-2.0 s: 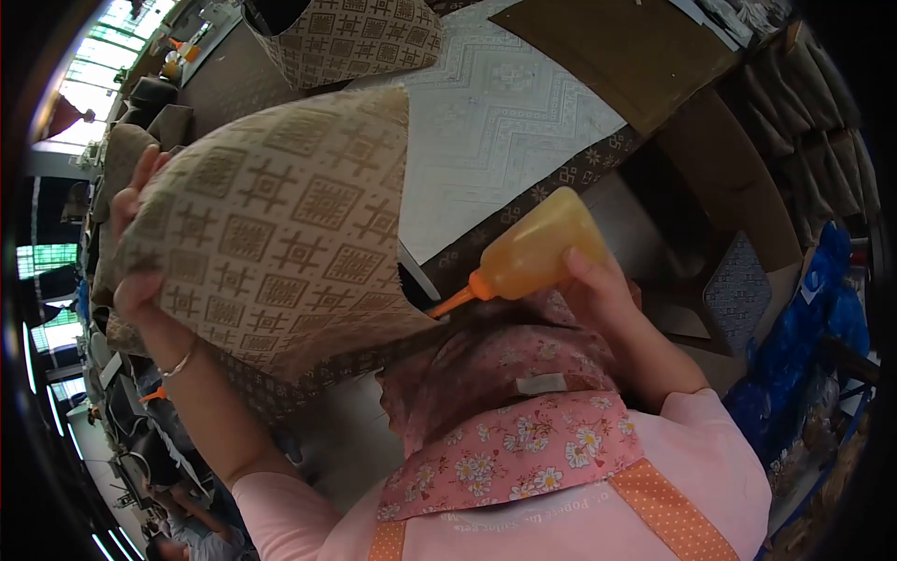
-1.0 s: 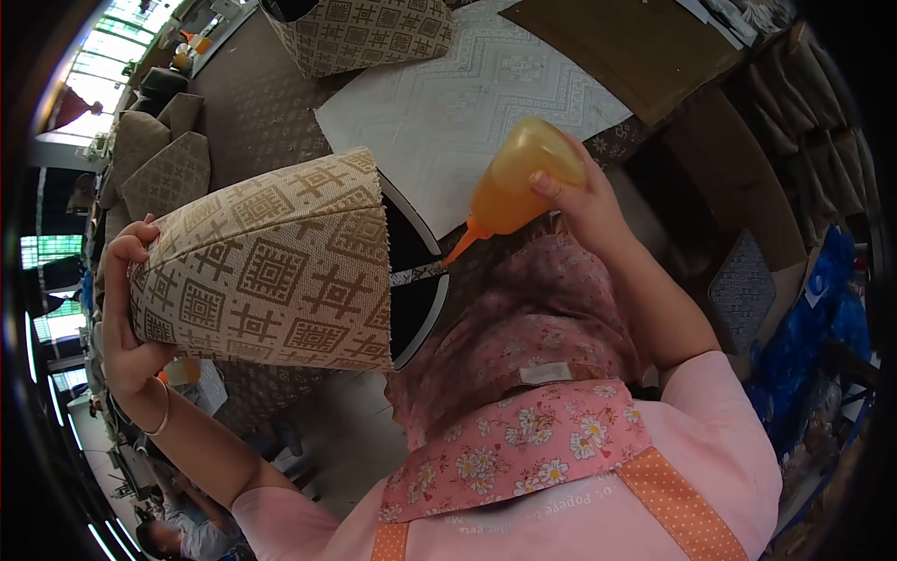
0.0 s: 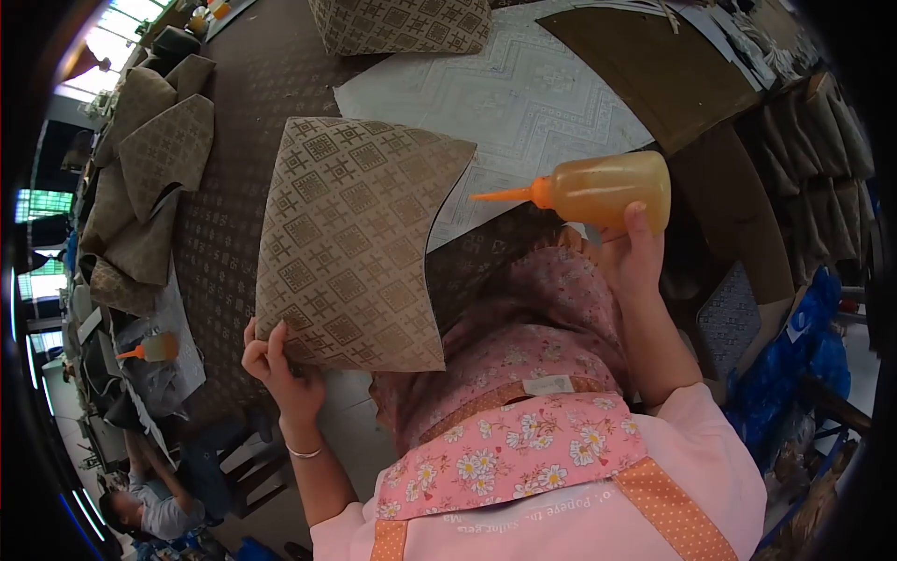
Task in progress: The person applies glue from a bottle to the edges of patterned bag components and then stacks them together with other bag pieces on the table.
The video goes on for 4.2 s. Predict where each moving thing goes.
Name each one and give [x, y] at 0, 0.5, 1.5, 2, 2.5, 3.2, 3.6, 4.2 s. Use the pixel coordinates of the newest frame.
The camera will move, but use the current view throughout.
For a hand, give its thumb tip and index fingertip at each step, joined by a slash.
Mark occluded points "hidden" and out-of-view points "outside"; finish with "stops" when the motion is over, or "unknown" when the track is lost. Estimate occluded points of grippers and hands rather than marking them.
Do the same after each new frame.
glue bottle with orange nozzle: [603, 191] [585, 155] [581, 159] [534, 181] [513, 228] [514, 244] [518, 223] [596, 109]
beige patterned bag shell: [357, 241] [344, 246] [338, 249] [337, 250] [337, 249] [340, 248] [339, 248] [322, 116]
left hand: [303, 355]/[277, 324] [314, 341]/[256, 319] [313, 340]/[252, 319] [311, 338]/[253, 319] [313, 338]/[254, 319] [314, 338]/[259, 319] [309, 338]/[255, 321] [368, 226]/[333, 218]
right hand: [638, 198]/[625, 166] [599, 176]/[626, 138] [592, 182]/[620, 145] [555, 176]/[556, 152] [535, 217]/[520, 195] [529, 262]/[540, 201] [523, 252]/[555, 186] [640, 107]/[586, 90]

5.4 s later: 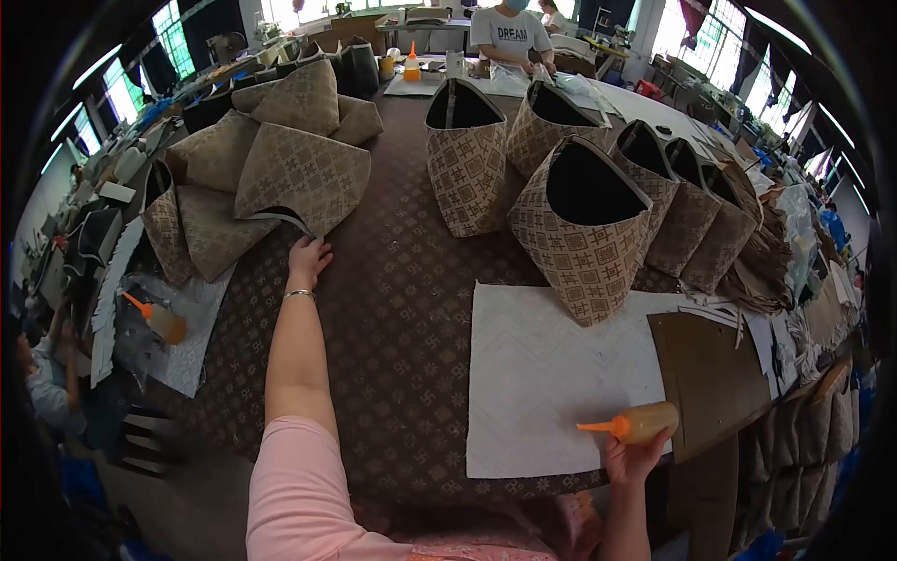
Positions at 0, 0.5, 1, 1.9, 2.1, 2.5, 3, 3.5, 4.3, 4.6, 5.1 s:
glue bottle with orange nozzle: [643, 422] [639, 421] [637, 422] [621, 470] [610, 478] [593, 460] [588, 460] [596, 462] [623, 468] [617, 459] [583, 467]
beige patterned bag shell: [301, 180] [339, 221] [316, 330] [401, 499] [456, 533] [443, 519] [448, 520] [429, 499] [425, 454] [423, 454] [418, 453]
left hand: [319, 237]/[308, 234] [321, 298]/[319, 300] [252, 415]/[272, 415] [280, 465]/[281, 418] [363, 544]/[374, 494] [371, 541]/[354, 460] [378, 531]/[369, 467] [300, 518]/[258, 471] [354, 506]/[327, 504] stops
right hand: [671, 429]/[649, 406] [670, 427]/[642, 405] [666, 432]/[639, 406] [652, 478]/[623, 445] [642, 486]/[613, 458] [598, 473]/[619, 434] [590, 469]/[609, 431] [611, 469]/[614, 439] [622, 486]/[654, 458] [623, 473]/[645, 449] [603, 471]/[602, 447]

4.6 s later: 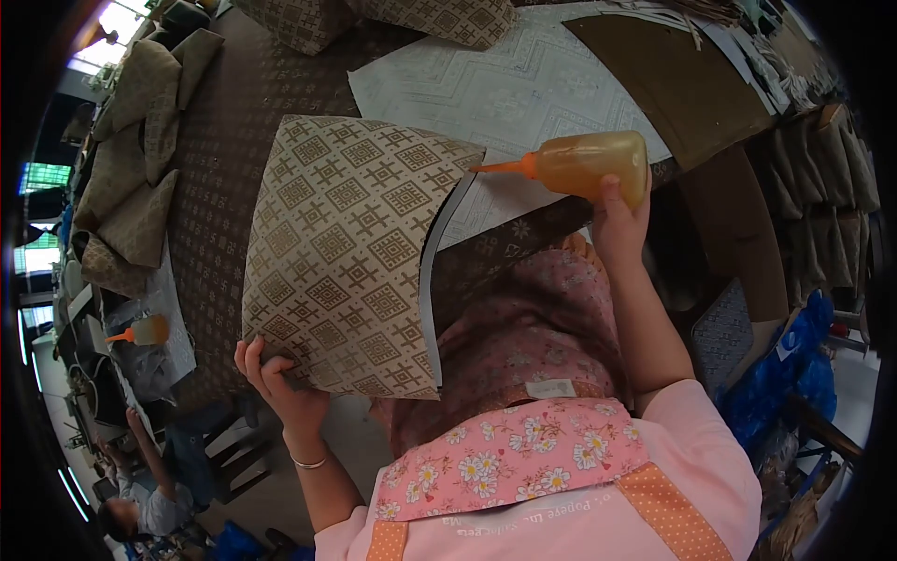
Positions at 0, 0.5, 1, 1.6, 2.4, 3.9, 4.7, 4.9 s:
glue bottle with orange nozzle: [589, 165] [550, 190] [523, 249] [553, 282] [581, 236] [613, 204] [580, 180] [554, 197]
beige patterned bag shell: [350, 255] [346, 257] [346, 256] [364, 251] [313, 212] [360, 244] stops
left hand: [317, 356]/[288, 366] [323, 355]/[287, 365] [321, 353]/[287, 365] [275, 339]/[236, 308] [120, 277]/[116, 146] [305, 338]/[276, 363] [315, 334]/[291, 361] [315, 334]/[291, 360]
right hand: [602, 177]/[624, 148] [573, 182]/[566, 161] [547, 238]/[532, 207] [582, 282]/[557, 242] [606, 248]/[591, 202] [648, 216]/[631, 185] [607, 177]/[603, 163] [585, 187]/[575, 174]

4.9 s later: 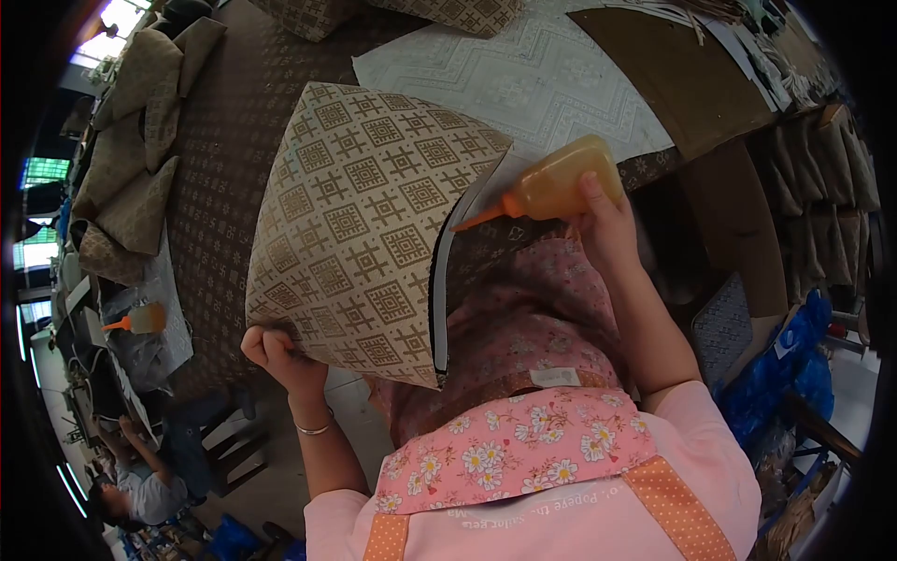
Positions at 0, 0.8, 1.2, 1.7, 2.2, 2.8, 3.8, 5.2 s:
glue bottle with orange nozzle: [561, 181] [552, 234] [547, 254] [636, 111] [631, 115] [624, 111] [613, 106] [541, 117]
beige patterned bag shell: [362, 229] [357, 231] [357, 230] [342, 106] outside outside stops
beige patterned bag shell: [143, 208] [143, 208] [143, 208] [143, 208] [143, 208] [131, 206] [132, 260] [318, 175]
left hand: [314, 319]/[289, 346] [314, 320]/[290, 345] [312, 320]/[289, 346] [359, 240]/[334, 261] [426, 62]/[398, 62] [163, 225]/[157, 220] [104, 347]/[106, 342] [255, 294]/[169, 119]
right hand: [592, 170]/[581, 159] [571, 253]/[573, 197] [574, 255]/[572, 198] [675, 121]/[625, 94] [669, 120]/[625, 96] [663, 112]/[621, 91] [652, 105]/[604, 89] [550, 106]/[553, 80]

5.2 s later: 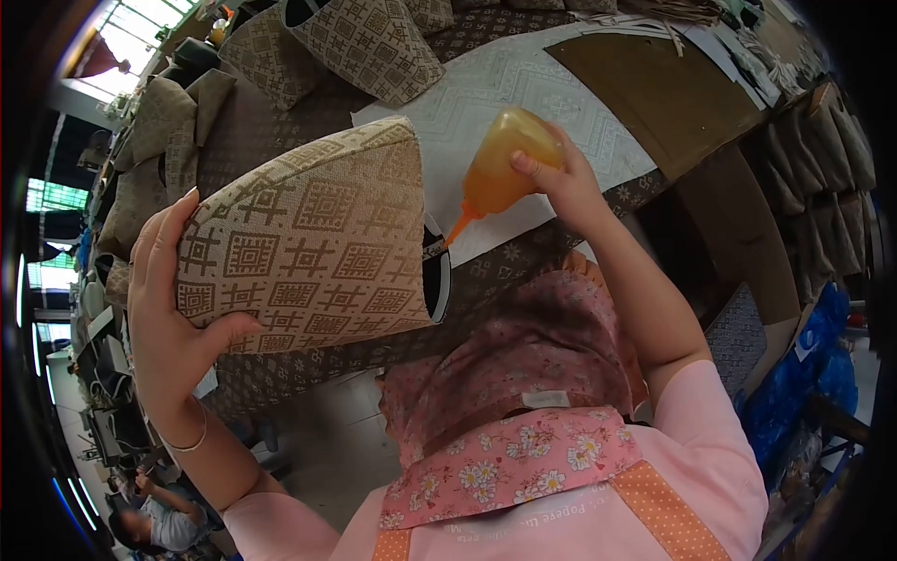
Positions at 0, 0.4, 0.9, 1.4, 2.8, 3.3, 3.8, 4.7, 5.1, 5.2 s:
glue bottle with orange nozzle: [507, 164] [526, 209] [584, 194] [578, 186] [547, 296] [556, 294] [565, 225] [535, 260] [590, 212] [591, 205]
beige patterned bag shell: [308, 241] [306, 251] [363, 273] hidden [376, 272] [380, 258] [314, 250] [293, 277] [371, 270] [369, 272]
left hand: [266, 332]/[191, 198] [257, 334]/[181, 223] [334, 362]/[303, 382] unknown
right hand: [511, 155]/[519, 125] [542, 191]/[530, 176] [609, 196]/[591, 176] [592, 190]/[605, 170] [566, 295]/[548, 262] [571, 300]/[566, 261] [571, 236]/[586, 192] [559, 254]/[548, 231] [614, 212]/[608, 192] [611, 207]/[615, 185]

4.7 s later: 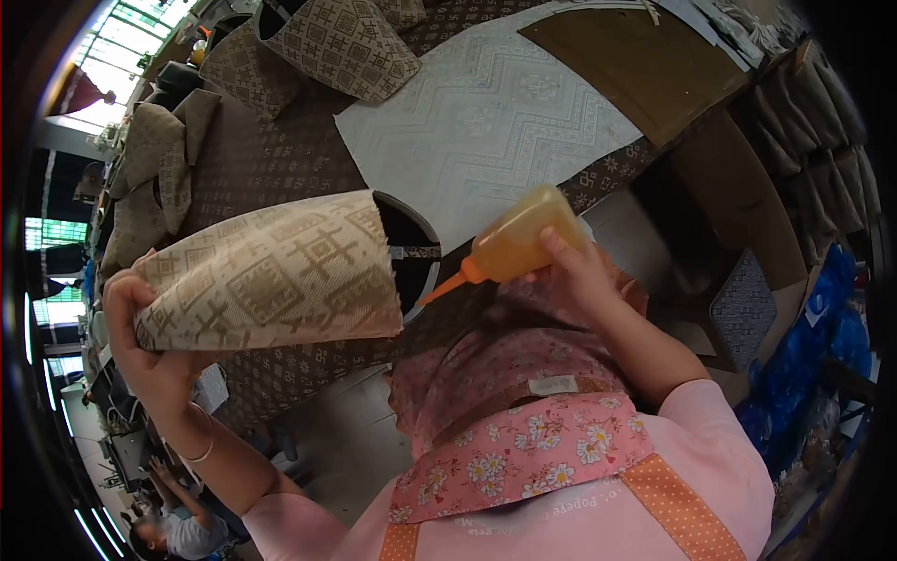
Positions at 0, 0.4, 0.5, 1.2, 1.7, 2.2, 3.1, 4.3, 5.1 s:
glue bottle with orange nozzle: [523, 237] [568, 182] [566, 176] [514, 183] [500, 265] [512, 227] [624, 108] [385, 160] [178, 209]
beige patterned bag shell: [280, 273] [363, 265] [362, 267] [361, 266] [362, 268] [364, 269] [356, 114] outside outside
left hand: [189, 339]/[158, 294] [333, 347]/[300, 368] [335, 349]/[305, 370] [336, 346]/[305, 367] [340, 346]/[308, 369] [340, 346]/[309, 370] [344, 260]/[320, 234] [462, 445]/[464, 443] [170, 340]/[154, 349]
right hand: [545, 228]/[534, 208] [597, 180]/[592, 163] [593, 175]/[598, 155] [546, 173]/[548, 162] [527, 256]/[515, 234] [534, 241]/[543, 184] [644, 116]/[597, 106] [470, 115]/[430, 122] [186, 189]/[191, 200]

